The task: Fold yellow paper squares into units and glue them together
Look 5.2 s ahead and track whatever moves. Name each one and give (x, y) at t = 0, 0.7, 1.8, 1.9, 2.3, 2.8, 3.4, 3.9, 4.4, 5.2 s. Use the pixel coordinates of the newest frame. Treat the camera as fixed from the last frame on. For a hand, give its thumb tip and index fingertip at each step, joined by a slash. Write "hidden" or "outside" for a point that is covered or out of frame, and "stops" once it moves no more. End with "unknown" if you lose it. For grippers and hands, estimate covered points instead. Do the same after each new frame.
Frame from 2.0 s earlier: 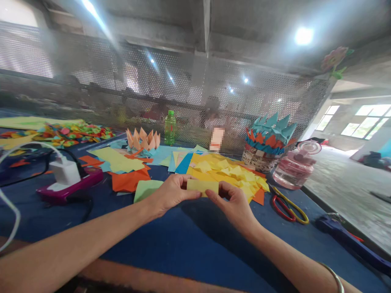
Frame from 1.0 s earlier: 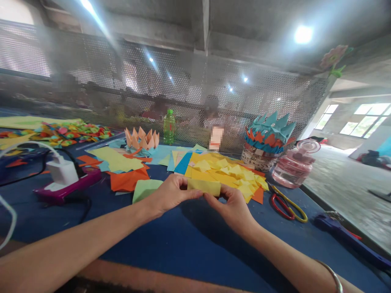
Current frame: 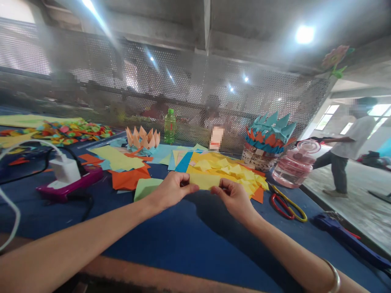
pale yellow paper square: (204, 183) (206, 179) (203, 201) (203, 207) (211, 210) (210, 208) (209, 207) (210, 207) (213, 207) (215, 207)
left hand: (201, 188)/(193, 193) (200, 186)/(189, 191) (202, 191)/(209, 190) (204, 199)/(206, 207) (205, 220)/(200, 226) (205, 225)/(206, 229) (205, 225)/(203, 228) (208, 230)/(210, 227) (209, 233)/(209, 228) (212, 231)/(214, 225)
right hand: (210, 187)/(215, 196) (217, 181)/(215, 182) (211, 196)/(209, 206) (212, 203)/(210, 213) (225, 213)/(223, 224) (215, 218)/(219, 221) (215, 213)/(220, 217) (215, 213)/(221, 218) (216, 216)/(215, 203) (234, 215)/(217, 205)

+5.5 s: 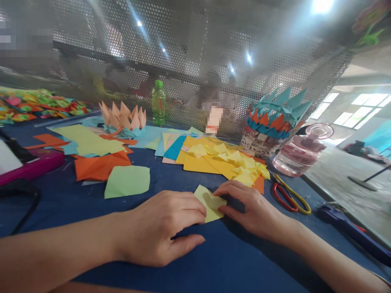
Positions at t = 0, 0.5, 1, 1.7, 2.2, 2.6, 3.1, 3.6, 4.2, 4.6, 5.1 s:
pale yellow paper square: (209, 204) (208, 205) (208, 213) (209, 215) (204, 209) (202, 208) (201, 207) (202, 203) (204, 206) stops
left hand: (203, 240)/(209, 228) (201, 235)/(208, 225) (201, 230)/(205, 225) (191, 214)/(200, 225) (185, 227)/(199, 239) (186, 230)/(197, 240) (185, 230)/(199, 238) (183, 229)/(203, 234) (183, 228)/(204, 237) (184, 231)/(203, 239) (184, 227)/(202, 239)
right hand: (221, 206)/(215, 199) (237, 210)/(216, 192) (221, 214)/(217, 217) (224, 217)/(223, 231) (213, 224)/(216, 226) (206, 212)/(213, 218) (207, 213)/(213, 217) (207, 213)/(213, 216) (211, 211)/(210, 202) (208, 219)/(208, 200) (231, 200)/(213, 189)

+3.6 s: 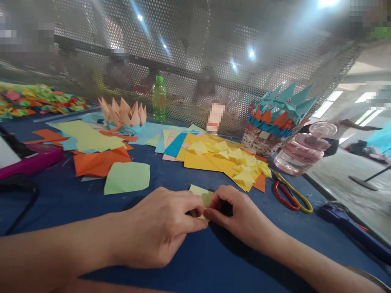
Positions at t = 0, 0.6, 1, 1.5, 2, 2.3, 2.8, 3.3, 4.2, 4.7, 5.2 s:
pale yellow paper square: (203, 200) (204, 204) (205, 204) (206, 203) (210, 204) (211, 210) (215, 222) (213, 221) (212, 215) (215, 217) (217, 218)
left hand: (183, 226)/(204, 232) (183, 225)/(204, 234) (184, 228)/(203, 237) (184, 225)/(203, 237) (186, 221)/(210, 228) (187, 224)/(206, 234) (188, 232)/(211, 241) (186, 242)/(215, 247) (188, 246)/(219, 240) (200, 247)/(213, 250) (196, 244)/(209, 254)
right hand: (207, 210)/(214, 214) (212, 209)/(211, 200) (208, 216)/(209, 198) (232, 198)/(214, 186) (228, 197)/(223, 204) (227, 217)/(223, 226) (223, 246)/(220, 236) (218, 223)/(225, 225) (217, 222)/(226, 223) (216, 229)/(218, 208) (227, 205)/(217, 194)

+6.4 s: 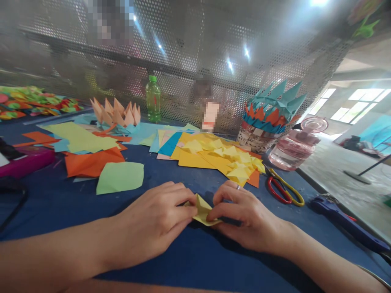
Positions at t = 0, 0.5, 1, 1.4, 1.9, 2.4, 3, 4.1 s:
pale yellow paper square: (203, 212) (203, 221) (200, 220) (199, 218) (199, 217) (199, 218) (200, 219) (202, 216)
left hand: (190, 214)/(197, 220) (186, 241)/(202, 246) (191, 260)/(205, 254) (192, 265)/(204, 264) (190, 256)/(197, 263) (192, 252)/(195, 262) (191, 250)/(189, 262) (200, 256)/(203, 252)
right hand: (213, 219)/(210, 222) (211, 233)/(209, 229) (207, 221)/(213, 225) (201, 219)/(211, 226) (206, 230)/(208, 231) (202, 224)/(209, 224) (202, 224)/(209, 224) (208, 221)/(206, 207)

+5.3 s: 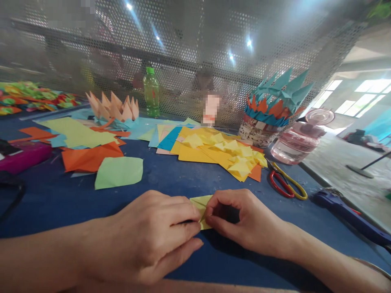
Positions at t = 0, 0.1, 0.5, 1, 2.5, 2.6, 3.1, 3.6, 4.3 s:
pale yellow paper square: (202, 212) (203, 211) (204, 210) (205, 210) (207, 209) (207, 209) (208, 211) (210, 204) (209, 204)
left hand: (199, 238)/(204, 237) (198, 239)/(201, 238) (194, 240)/(189, 244) (193, 238)/(192, 241) (200, 239)/(203, 237) (198, 240)/(201, 238) (198, 238)/(202, 234) (200, 232)/(214, 219) (196, 231)/(207, 222)
right hand: (213, 221)/(209, 226) (212, 219)/(209, 224) (218, 215)/(210, 223) (222, 218)/(207, 230) (231, 225)/(225, 236) (231, 225)/(224, 236) (229, 201)/(207, 202) (221, 212)/(216, 215) (221, 211)/(213, 214)

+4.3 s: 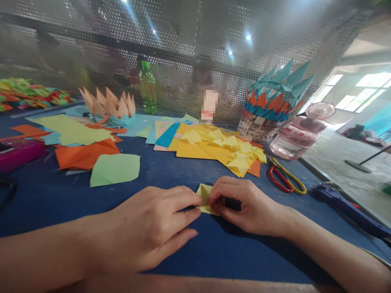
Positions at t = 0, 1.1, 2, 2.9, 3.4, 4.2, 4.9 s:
left hand: (193, 227)/(205, 218) (192, 224)/(201, 217) (200, 235)/(205, 217) (197, 225)/(203, 215) (197, 225)/(204, 216) (195, 231)/(207, 218) (195, 235)/(206, 221)
right hand: (219, 207)/(211, 210) (226, 211)/(218, 221) (228, 215)/(220, 221) (231, 200)/(219, 201) (218, 213)/(212, 216) (221, 210)/(215, 221) (223, 212)/(216, 224)

